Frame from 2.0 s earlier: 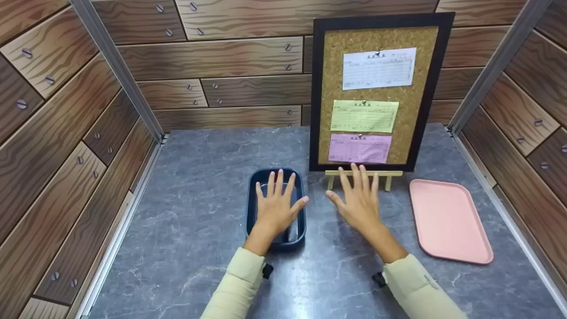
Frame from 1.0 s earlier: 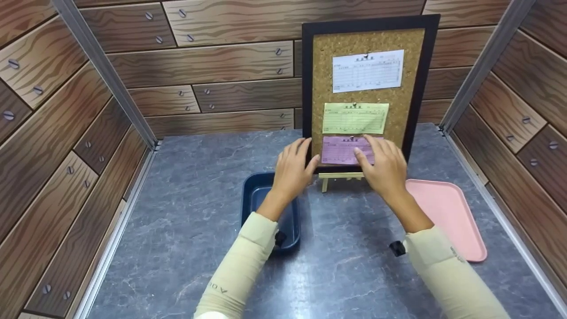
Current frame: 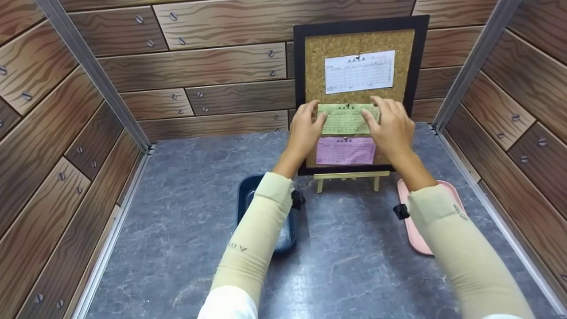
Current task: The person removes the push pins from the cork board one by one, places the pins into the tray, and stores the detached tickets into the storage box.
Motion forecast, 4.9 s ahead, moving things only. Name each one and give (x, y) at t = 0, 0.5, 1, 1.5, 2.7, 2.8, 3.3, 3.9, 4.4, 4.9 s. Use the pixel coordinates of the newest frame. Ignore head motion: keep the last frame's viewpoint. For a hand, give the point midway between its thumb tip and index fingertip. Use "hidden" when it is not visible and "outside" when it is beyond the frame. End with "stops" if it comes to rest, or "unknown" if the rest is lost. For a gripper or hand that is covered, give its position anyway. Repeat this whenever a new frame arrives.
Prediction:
left hand: (330, 113) (333, 103) (335, 97) stops
right hand: (372, 111) (367, 98) (365, 86) (363, 79) (364, 65) stops

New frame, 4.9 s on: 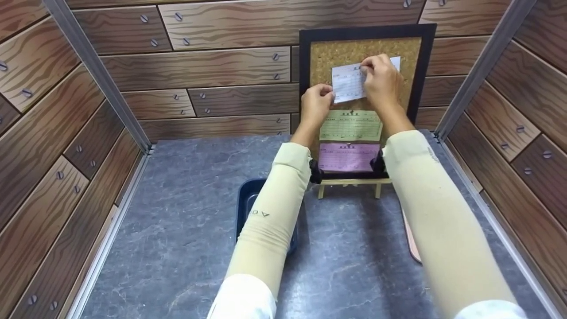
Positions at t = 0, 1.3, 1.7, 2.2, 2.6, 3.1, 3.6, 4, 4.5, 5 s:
white paper ticket: (361, 81) (340, 94) (321, 122) (295, 153) (283, 173) (270, 198) (261, 216) (260, 220) (263, 220) (261, 225)
small metal push pin: (362, 67) hidden hidden hidden hidden (430, 203) (434, 215) (437, 218) (427, 227) (427, 227)
left hand: (340, 99) (317, 121) (303, 149) (284, 182) (273, 200) (264, 222) (260, 231) (260, 231) (266, 226) (274, 229)
right hand: (368, 74) (413, 110) (420, 143) (432, 173) (438, 190) (435, 204) (438, 214) (441, 220) (440, 223) (435, 217)

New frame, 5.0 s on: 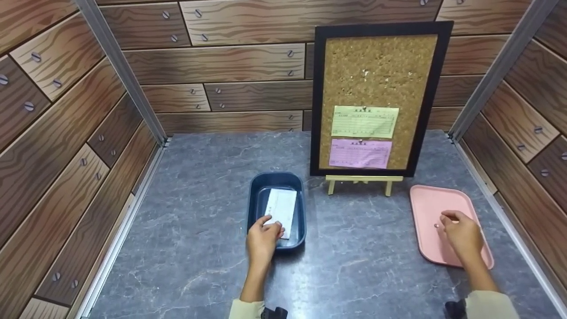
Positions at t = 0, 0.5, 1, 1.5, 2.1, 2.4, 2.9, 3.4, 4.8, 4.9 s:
left hand: (284, 222) (293, 212) (309, 191) (321, 174) (332, 154) (337, 145) (340, 134) (341, 131) stops
right hand: (445, 217) (433, 202) (421, 186) (411, 170) (397, 151) (389, 143) (381, 133) (377, 126) (370, 115) (370, 115)

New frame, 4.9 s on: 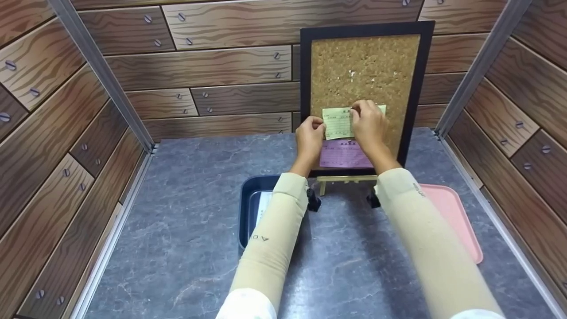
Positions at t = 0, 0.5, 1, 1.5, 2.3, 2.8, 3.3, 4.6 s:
green paper ticket: (351, 122) (351, 123) (350, 122) (350, 123) (350, 123) (350, 123) (352, 124) (316, 144)
left hand: (331, 129) (331, 129) (331, 127) (331, 127) (331, 127) (331, 126) (330, 128) (296, 162)
right hand: (358, 115) (359, 115) (357, 114) (357, 116) (357, 115) (357, 116) (358, 121) (400, 162)

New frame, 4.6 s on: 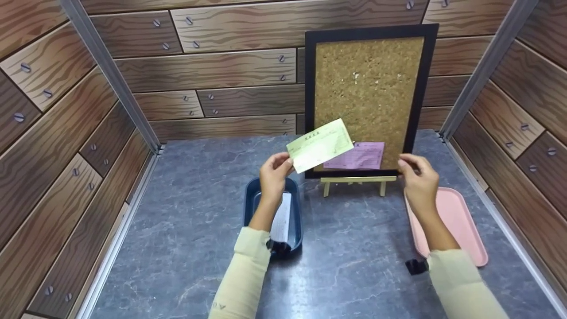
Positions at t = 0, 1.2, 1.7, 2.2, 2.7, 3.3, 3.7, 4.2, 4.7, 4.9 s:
green paper ticket: (321, 145) (278, 192) (269, 210) (274, 215) stops
small metal push pin: hidden (437, 206) (441, 217) (443, 220) (432, 233) stops
left hand: (300, 163) (266, 212) (262, 223) (267, 226) (273, 228) (287, 212) (302, 199) (317, 180) (329, 166) (331, 162)
right hand: (404, 163) (442, 208) (445, 218) (447, 222) (452, 227) (446, 215) (433, 202) (408, 183) (386, 168) (381, 164)

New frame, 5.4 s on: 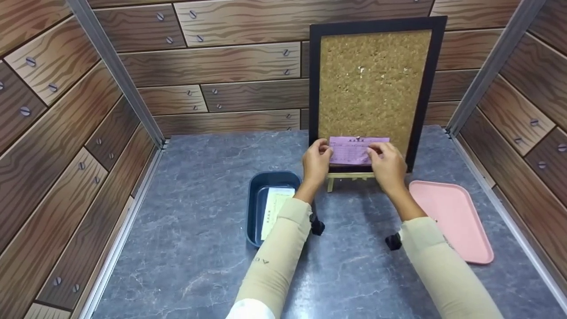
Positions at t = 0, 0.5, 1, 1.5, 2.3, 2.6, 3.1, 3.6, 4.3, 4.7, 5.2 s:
right hand: (374, 153) (369, 150) (366, 145) stops

